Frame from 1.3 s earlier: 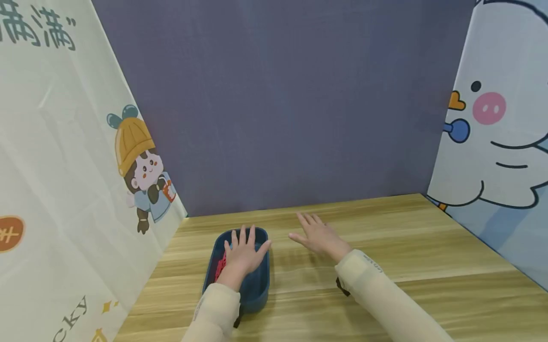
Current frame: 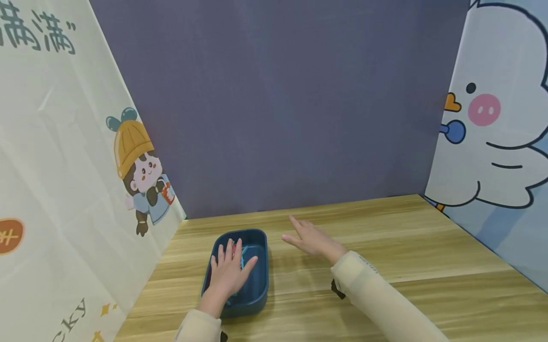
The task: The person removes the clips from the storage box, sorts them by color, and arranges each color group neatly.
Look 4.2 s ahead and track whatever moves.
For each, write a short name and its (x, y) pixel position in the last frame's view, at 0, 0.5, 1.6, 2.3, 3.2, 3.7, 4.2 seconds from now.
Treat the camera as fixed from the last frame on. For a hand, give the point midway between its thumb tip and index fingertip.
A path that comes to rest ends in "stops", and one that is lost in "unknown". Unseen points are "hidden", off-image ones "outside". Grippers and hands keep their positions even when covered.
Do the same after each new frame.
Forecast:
right hand: (288, 227) (283, 230) (271, 236) (265, 240) (250, 252) (242, 263) (233, 277)

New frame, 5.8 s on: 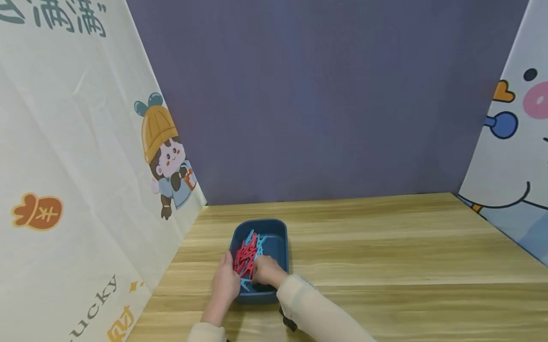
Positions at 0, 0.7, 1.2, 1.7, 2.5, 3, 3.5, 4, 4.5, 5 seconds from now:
light blue clothespin: (245, 284) (245, 284) (246, 273) (256, 252) (277, 231) (290, 228) (298, 231) (302, 238) (302, 243) (303, 247)
right hand: (256, 285) (258, 285) (260, 276) (267, 260) (289, 241) (303, 238) (311, 240) (315, 246) (314, 251) (314, 257)

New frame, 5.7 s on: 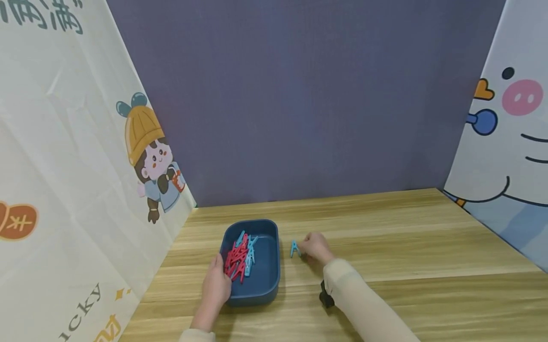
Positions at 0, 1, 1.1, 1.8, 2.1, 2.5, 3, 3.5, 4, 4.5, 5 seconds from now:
right hand: (304, 250) (289, 238) (287, 238) (270, 242) (264, 244) (257, 251) (252, 257) (249, 259) (250, 261) stops

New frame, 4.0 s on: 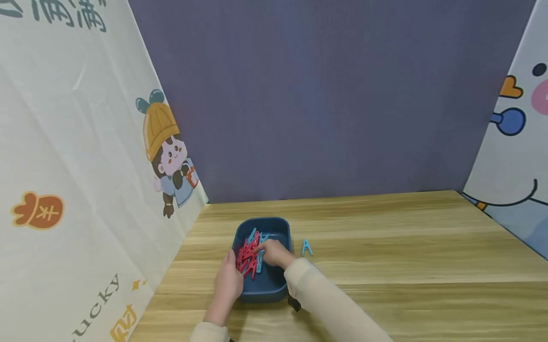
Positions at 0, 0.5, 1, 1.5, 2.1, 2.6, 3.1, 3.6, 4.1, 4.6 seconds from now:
light blue clothespin: (259, 264) (259, 263) (260, 263) (256, 252) (256, 242) (259, 237) (265, 235) (275, 231) (285, 230) (296, 231)
right hand: (262, 258) (263, 261) (265, 259) (263, 255) (263, 249) (265, 244) (271, 241) (281, 238) (290, 236) (300, 238)

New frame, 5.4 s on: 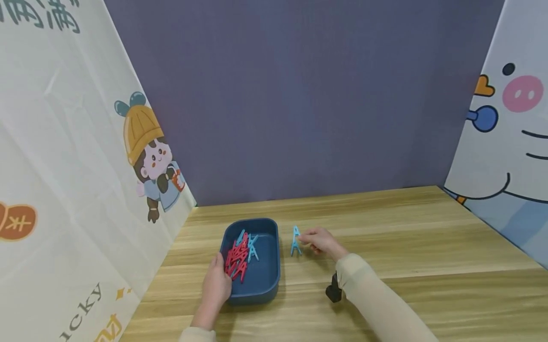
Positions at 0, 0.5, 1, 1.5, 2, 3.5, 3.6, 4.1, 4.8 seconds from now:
light blue clothespin: (296, 234) (302, 237) (305, 241) stops
right hand: (302, 241) (309, 246) (312, 250) (313, 252) (312, 252) (314, 250) (314, 247) (308, 240) (292, 233)

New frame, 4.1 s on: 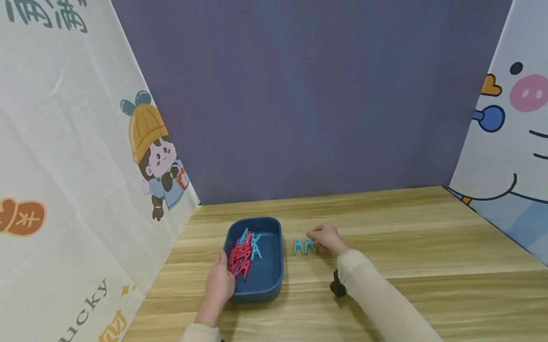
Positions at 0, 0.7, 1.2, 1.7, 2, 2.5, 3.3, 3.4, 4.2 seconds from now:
right hand: (311, 239) (296, 232) (280, 233) (267, 238) (263, 242) (260, 248) (261, 252) stops

